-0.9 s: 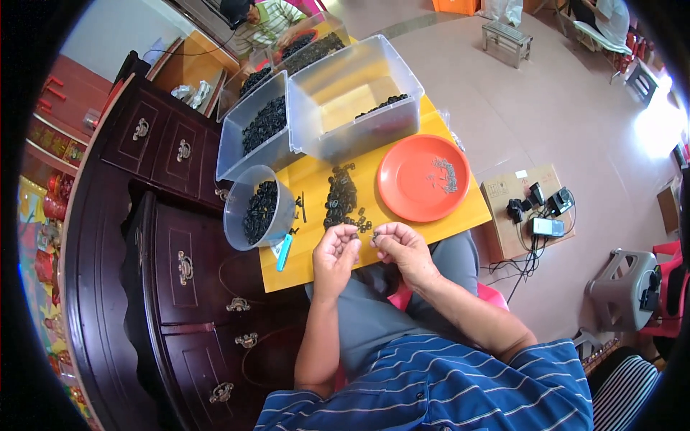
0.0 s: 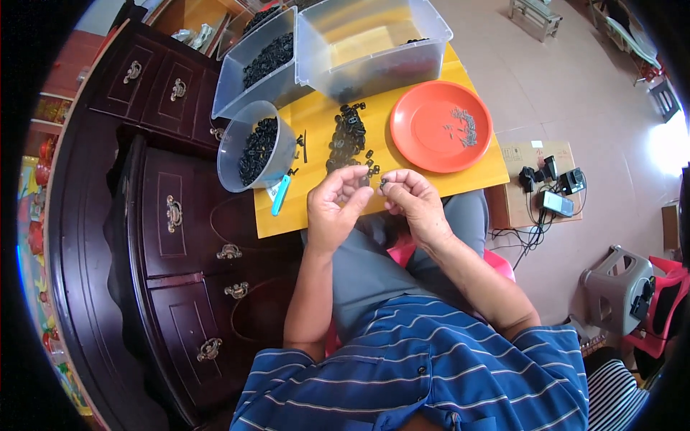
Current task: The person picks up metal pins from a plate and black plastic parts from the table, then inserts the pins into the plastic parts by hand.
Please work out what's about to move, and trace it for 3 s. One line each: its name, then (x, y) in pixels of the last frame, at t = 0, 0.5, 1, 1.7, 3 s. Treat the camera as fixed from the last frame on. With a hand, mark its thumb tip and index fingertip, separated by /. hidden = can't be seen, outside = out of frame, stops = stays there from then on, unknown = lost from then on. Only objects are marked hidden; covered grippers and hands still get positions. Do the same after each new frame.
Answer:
left hand: (368, 192)/(363, 170) (360, 189)/(361, 176) (360, 187)/(360, 174) (366, 194)/(363, 174) (382, 202)/(380, 172)

